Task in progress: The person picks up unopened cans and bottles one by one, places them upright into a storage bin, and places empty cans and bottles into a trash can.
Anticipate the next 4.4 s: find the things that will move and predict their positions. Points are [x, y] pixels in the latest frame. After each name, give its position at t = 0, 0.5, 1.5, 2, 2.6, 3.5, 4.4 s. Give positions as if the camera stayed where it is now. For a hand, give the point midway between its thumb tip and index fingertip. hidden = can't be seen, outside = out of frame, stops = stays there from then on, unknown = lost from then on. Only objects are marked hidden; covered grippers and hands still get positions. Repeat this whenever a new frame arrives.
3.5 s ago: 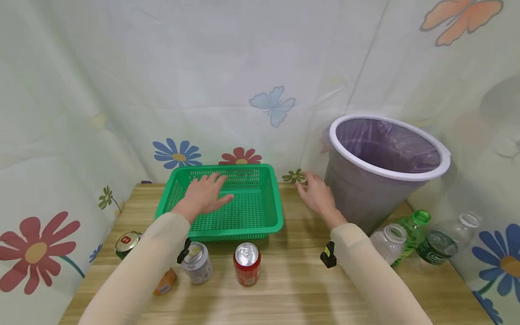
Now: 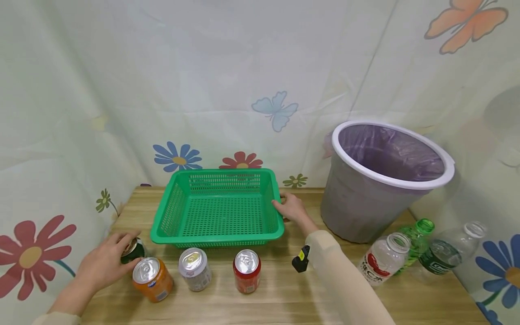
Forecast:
green and gold can: [133, 251] [134, 250] [135, 249] [136, 249] [136, 250] [133, 242] [127, 221]
left hand: [150, 243] [148, 245] [149, 247] [149, 249] [149, 251] [145, 238] [139, 216]

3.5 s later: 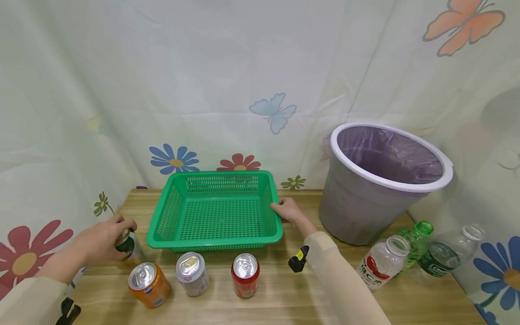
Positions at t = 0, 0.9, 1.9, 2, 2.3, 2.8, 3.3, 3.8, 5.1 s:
green and gold can: [128, 247] [122, 226] [140, 207] [142, 206] [152, 204] [167, 205] [175, 210] [180, 209] [186, 211]
left hand: [141, 242] [134, 220] [152, 202] [154, 201] [164, 199] [177, 200] [188, 205] [192, 203] [198, 204]

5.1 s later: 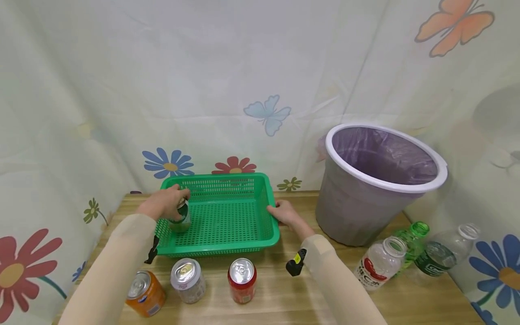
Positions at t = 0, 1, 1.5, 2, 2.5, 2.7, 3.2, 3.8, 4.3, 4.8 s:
green and gold can: [180, 215] [183, 216] [184, 213] [185, 209] [185, 205] stops
left hand: [192, 208] [195, 209] [195, 206] [196, 202] [197, 196] [197, 194] [198, 192] [197, 191] stops

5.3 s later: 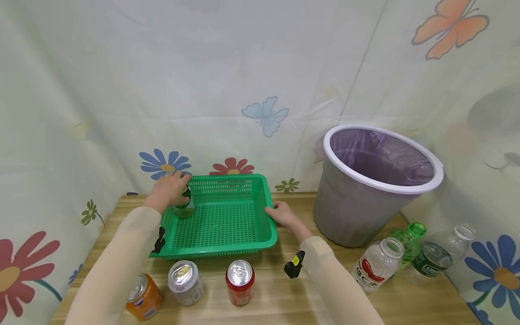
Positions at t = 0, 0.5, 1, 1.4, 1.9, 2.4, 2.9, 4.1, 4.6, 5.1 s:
left hand: [197, 187] [192, 191] [186, 197] [178, 206] [175, 218] [171, 233] [169, 255] [161, 287] stops

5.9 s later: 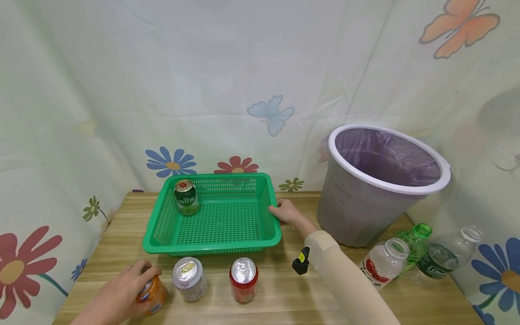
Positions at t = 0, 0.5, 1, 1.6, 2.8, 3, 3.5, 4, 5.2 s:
orange soda can: [150, 292] [151, 292] [151, 289] [147, 289] [143, 280] [142, 278] [142, 274] [143, 266] [160, 234]
left hand: [167, 287] [167, 286] [168, 284] [164, 284] [160, 273] [159, 272] [158, 266] [159, 259] [173, 232]

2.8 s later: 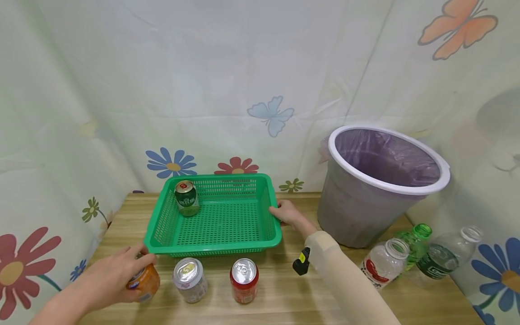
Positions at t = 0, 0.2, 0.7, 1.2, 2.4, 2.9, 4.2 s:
orange soda can: [144, 281] [143, 279] [143, 274] [144, 267] [161, 234] [164, 227] [176, 219]
left hand: [161, 274] [159, 273] [159, 267] [160, 260] [173, 232] [177, 224] [188, 215]

